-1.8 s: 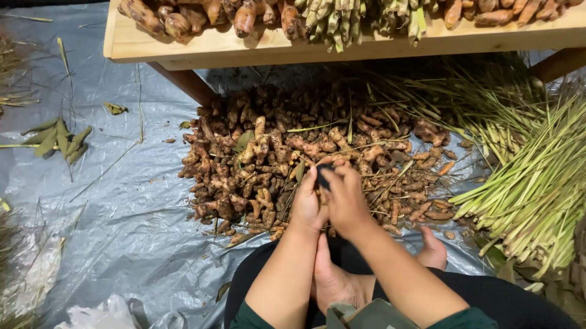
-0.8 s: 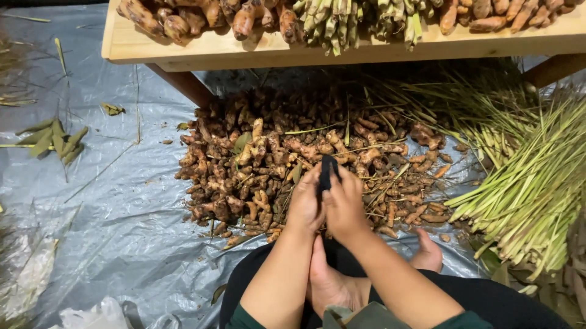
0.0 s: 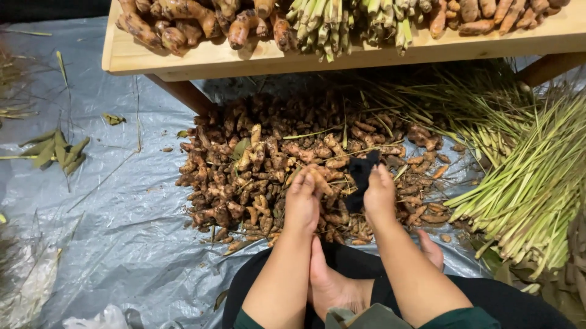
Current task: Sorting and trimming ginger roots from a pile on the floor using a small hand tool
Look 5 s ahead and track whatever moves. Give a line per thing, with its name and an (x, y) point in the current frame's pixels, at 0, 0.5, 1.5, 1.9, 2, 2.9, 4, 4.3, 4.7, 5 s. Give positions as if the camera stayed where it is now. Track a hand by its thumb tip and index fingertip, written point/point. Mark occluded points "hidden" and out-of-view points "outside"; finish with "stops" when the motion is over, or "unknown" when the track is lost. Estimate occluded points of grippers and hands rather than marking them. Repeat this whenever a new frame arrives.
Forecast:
black cloth: (361, 177) (333, 176) (347, 191) (357, 166) (341, 177) (353, 180) (356, 185) (354, 195) (360, 186) (362, 190)
small orange turmeric root: (317, 180) (319, 171) (345, 191) (349, 187) (341, 192) (328, 187) (330, 180) stops
left hand: (309, 172)/(314, 163) (324, 177)/(323, 170) (341, 197)/(343, 194) (337, 190)/(348, 192) (337, 191)/(347, 194) (334, 185)/(336, 184) (339, 189)/(335, 180) (339, 189)/(336, 182) (334, 186)/(333, 182) (336, 188)/(335, 186)
right hand: (372, 169)/(374, 159) (341, 176)/(338, 179) (361, 176)/(350, 177) (364, 170)/(359, 161) (355, 173)/(345, 177) (351, 174)/(346, 173) (344, 188)/(344, 182) (348, 186)/(345, 180) (345, 192)/(348, 187) (344, 193)/(349, 190)

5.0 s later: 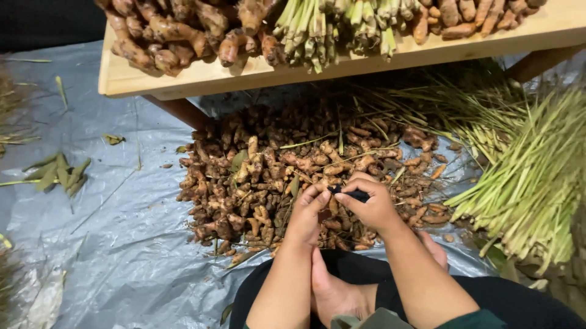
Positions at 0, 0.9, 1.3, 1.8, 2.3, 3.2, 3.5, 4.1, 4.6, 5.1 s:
black cloth: (353, 194) (353, 204) (344, 184) (326, 183) (320, 189) (455, 117) outside (458, 244) (411, 242) (343, 194)
small orange turmeric root: (324, 186) (335, 194) (335, 197) (312, 184) (349, 151) (464, 49) outside hidden hidden hidden
left hand: (328, 194)/(327, 192) (327, 194)/(329, 184) (330, 196)/(333, 188) (329, 203)/(335, 200) (320, 195)/(327, 194) (318, 188)/(328, 180) (314, 193)/(322, 182) (316, 180)/(317, 174) (293, 188)/(287, 167) (270, 175)/(270, 166)
right hand: (337, 198)/(341, 194) (355, 180)/(345, 183) (352, 175)/(342, 177) (336, 189)/(339, 193) (333, 192)/(328, 195) (480, 50)/(475, 62) outside (477, 213)/(470, 214) (398, 225)/(405, 223) (341, 191)/(333, 184)

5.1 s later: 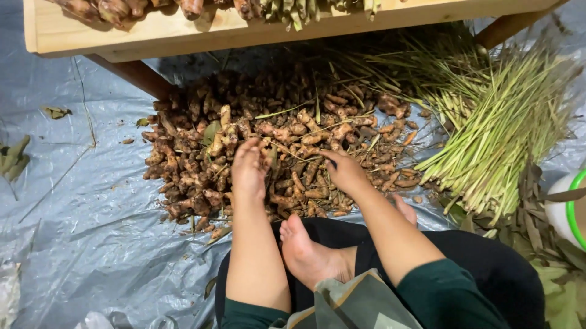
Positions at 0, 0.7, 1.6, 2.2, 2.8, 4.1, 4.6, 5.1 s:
black cloth: (331, 164) (344, 152) (337, 154) (321, 159) (327, 160) (323, 171) (332, 162) (348, 154)
small orange turmeric root: hidden (334, 148) (296, 149) (307, 148) (310, 158) hidden (321, 170) (315, 157)
left hand: (254, 148)/(254, 138) (264, 150)/(267, 142) (290, 151)/(292, 140) (310, 169)/(301, 143) (322, 170)/(313, 145) (317, 171)/(309, 146) (328, 181)/(318, 154) (320, 167)/(313, 149)
right hand: (329, 161)/(320, 155) (338, 154)/(338, 150) (343, 145)/(351, 130) (312, 163)/(315, 150) (322, 158)/(321, 158) (317, 165)/(316, 162) (330, 153)/(327, 147) (355, 138)/(353, 131)

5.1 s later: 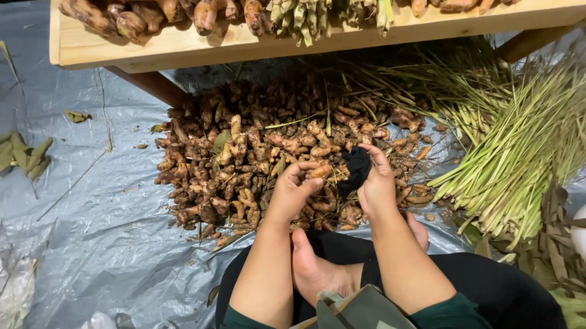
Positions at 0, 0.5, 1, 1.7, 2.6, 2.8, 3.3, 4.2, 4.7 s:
black cloth: (354, 170) (350, 171) (334, 178) (334, 172) (309, 181) (295, 189) (325, 188) (313, 183) (317, 176)
small orange turmeric root: (320, 172) (312, 168) (322, 172) (298, 167) hidden hidden hidden hidden hidden
left hand: (325, 182)/(319, 163) (313, 173)/(308, 154) (321, 176)/(319, 162) (293, 165)/(301, 151) (288, 175)/(293, 166) (281, 178)/(287, 170) (267, 158)/(269, 146) (308, 186)/(308, 176) (309, 181)/(306, 172)
right hand: (362, 154)/(361, 147) (344, 163)/(347, 155) (332, 165)/(328, 158) (332, 174)/(343, 143) (332, 167)/(351, 138) (305, 204)/(308, 198) (330, 188)/(327, 179) (331, 196)/(317, 162) (326, 187)/(328, 169)

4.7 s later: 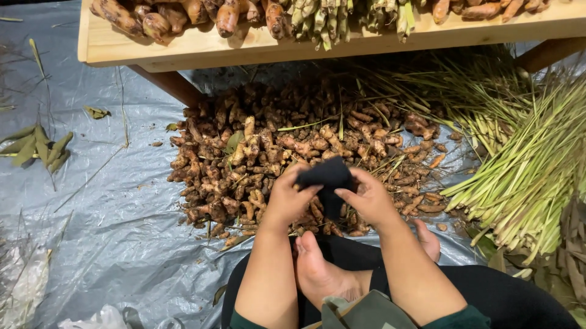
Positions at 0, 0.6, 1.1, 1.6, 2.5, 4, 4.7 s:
black cloth: (328, 181) (339, 196) (333, 194) (327, 182) (346, 201) (345, 182) (343, 182)
small orange turmeric root: hidden hidden hidden hidden (330, 197) (329, 181) (328, 185)
left hand: (319, 186)/(317, 177) (333, 204)/(330, 194) (323, 191)/(320, 196) (321, 182)/(321, 176) (318, 191)/(320, 170) (338, 191)/(333, 174) (342, 195)/(339, 183)
right hand: (336, 193)/(339, 175) (341, 188)/(343, 179) (336, 190)/(342, 180) (326, 201)/(325, 195) (341, 178)/(336, 188) (336, 175)/(337, 173) (337, 187)/(336, 174)

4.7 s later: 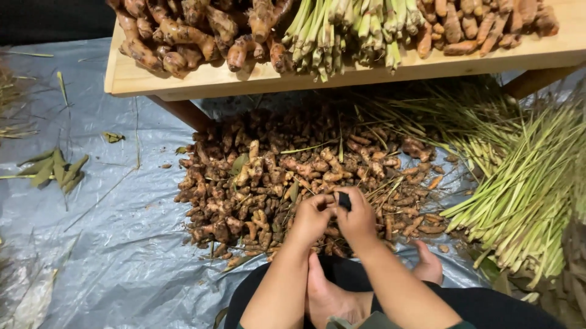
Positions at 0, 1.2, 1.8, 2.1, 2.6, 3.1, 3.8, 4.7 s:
black cloth: (343, 200) (345, 201) (362, 193) (351, 198) (573, 74) (499, 168) (451, 194) (402, 172)
small orange turmeric root: (329, 203) hidden (328, 200) (330, 195) (558, 44) hidden hidden hidden
left hand: (342, 212)/(340, 201) (336, 211)/(330, 201) (324, 202)/(328, 195) (324, 200)/(327, 191) (331, 193)/(323, 210) (329, 194)/(328, 185) (305, 187)/(307, 173) (309, 180)/(313, 171)
right hand: (338, 204)/(336, 192) (335, 202)/(334, 191) (351, 188)/(347, 189) (336, 202)/(335, 194) (558, 51)/(556, 61) (488, 153)/(486, 152) (436, 193)/(438, 193) (403, 174)/(403, 165)

